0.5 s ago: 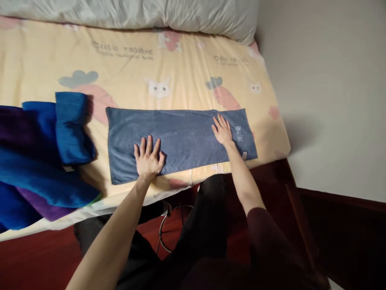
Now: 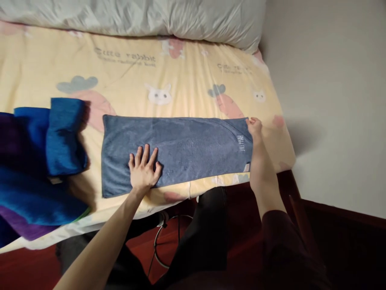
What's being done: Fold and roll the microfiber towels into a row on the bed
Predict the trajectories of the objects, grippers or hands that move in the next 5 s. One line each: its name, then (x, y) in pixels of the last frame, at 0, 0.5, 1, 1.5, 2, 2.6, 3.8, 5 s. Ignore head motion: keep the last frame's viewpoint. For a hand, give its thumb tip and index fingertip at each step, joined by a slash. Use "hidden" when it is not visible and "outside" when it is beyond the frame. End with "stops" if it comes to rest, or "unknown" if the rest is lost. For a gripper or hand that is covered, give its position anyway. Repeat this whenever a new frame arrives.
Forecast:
gray-blue microfiber towel: (184, 149) (185, 151) (192, 151) (192, 150) (193, 147) (193, 147) (193, 146) (193, 150)
left hand: (158, 163)/(156, 147) (157, 163)/(155, 147) (143, 151)/(147, 145) (117, 118)/(116, 118) (131, 125)/(127, 112) (128, 178)/(125, 161) (179, 188)/(181, 180) (181, 181)/(183, 177)
right hand: (246, 119)/(247, 119) (249, 118)/(250, 116) (234, 122)/(240, 116) (236, 122)/(240, 115) (236, 122)/(240, 115) (241, 158)/(243, 148) (255, 172)/(252, 169) (194, 179)/(194, 180)

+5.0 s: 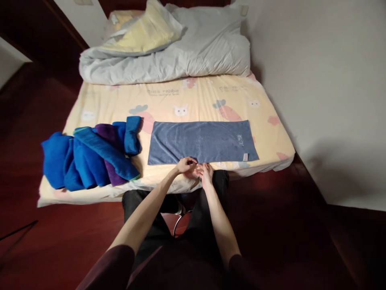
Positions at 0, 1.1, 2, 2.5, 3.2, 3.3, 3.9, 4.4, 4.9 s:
gray-blue microfiber towel: (203, 142) (203, 143) (205, 141) (209, 136) (202, 66) (196, 78) (171, 86) (187, 128) (215, 117)
left hand: (195, 164)/(197, 163) (206, 122)/(204, 122) (204, 115)/(205, 112) (197, 73)/(200, 74) outside outside outside (95, 63)/(94, 52) (204, 146)/(199, 148)
right hand: (203, 161)/(204, 164) (205, 161)/(202, 161) (207, 161)/(203, 164) (241, 151)/(239, 164) outside outside (300, 41)/(322, 27) (267, 98)/(284, 93) (198, 66)/(197, 57)

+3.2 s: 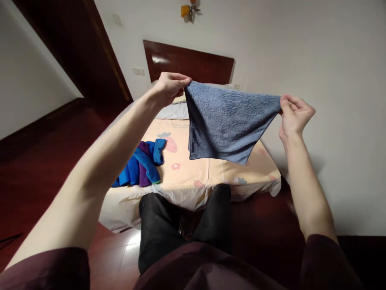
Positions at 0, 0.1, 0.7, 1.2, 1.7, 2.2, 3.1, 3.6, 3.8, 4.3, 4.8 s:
gray-blue microfiber towel: (226, 119) (224, 122) (212, 124) (213, 142) (224, 141) (196, 158) (196, 159) (196, 154) (197, 143) (196, 131) (195, 159)
left hand: (190, 82)/(191, 81) (186, 88)/(188, 82) (177, 91)/(177, 85) (184, 114)/(184, 110) (216, 158)/(212, 159) (218, 178)/(215, 181) (168, 173)/(175, 172) (170, 143)/(170, 142) unknown
right hand: (280, 98)/(282, 96) (273, 102)/(278, 95) (259, 115)/(264, 113) (250, 132)/(258, 131) (216, 116)/(217, 113) unknown

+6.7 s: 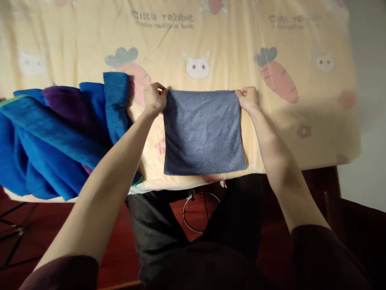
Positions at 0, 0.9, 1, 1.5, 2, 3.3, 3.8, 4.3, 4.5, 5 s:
gray-blue microfiber towel: (204, 132) (203, 133) (205, 130) (203, 127) (204, 125) (204, 145) stops
left hand: (171, 87)/(167, 91) (202, 110)/(197, 96) (193, 108)/(188, 95) (194, 125)/(188, 109) (192, 156)/(188, 139) (186, 127)/(181, 112) (189, 126)/(185, 110) (191, 147)/(187, 131) (191, 166)/(187, 148) (175, 191)/(176, 174)
right hand: (232, 90)/(234, 96) (201, 110)/(201, 97) (212, 110)/(214, 97) (211, 129)/(212, 113) (225, 151)/(228, 134) (223, 122)/(221, 106) (212, 121)/(211, 106) (215, 138)/(212, 123) (220, 151)/(217, 133) (243, 167)/(241, 153)

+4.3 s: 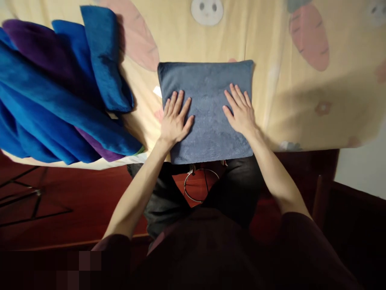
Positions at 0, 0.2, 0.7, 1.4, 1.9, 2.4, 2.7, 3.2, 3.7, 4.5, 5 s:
gray-blue microfiber towel: (209, 113) (210, 113) (209, 116) (210, 117) (210, 119) (208, 116) (207, 111) (204, 128) (204, 128) (204, 126) (204, 124)
left hand: (196, 118)/(192, 99) (195, 139)/(191, 118) (178, 163)/(180, 147) (173, 159)/(184, 147) (177, 157)/(179, 145) (176, 153)/(180, 146) (175, 150)/(180, 144) (168, 149)/(165, 157) (169, 151)/(169, 149) (170, 149)/(168, 148) (174, 156)/(182, 149)
right hand: (223, 109)/(221, 90) (227, 124)/(226, 103) (250, 144)/(249, 128) (247, 153)/(236, 144) (246, 153)/(238, 146) (245, 149)/(239, 141) (245, 140)/(242, 136) (243, 147)/(249, 155) (242, 147)/(246, 155) (241, 146)/(246, 149) (246, 153)/(235, 145)

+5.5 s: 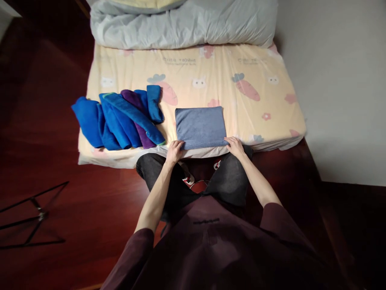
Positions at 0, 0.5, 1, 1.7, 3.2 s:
left hand: (180, 151)/(186, 143) (178, 144)/(179, 143) (178, 142)/(176, 147) (186, 147)/(187, 139) (178, 142)/(177, 143)
right hand: (228, 145)/(221, 140) (226, 139)/(224, 136) (226, 135)/(227, 133) (221, 141)/(219, 135) (222, 134)/(225, 137)

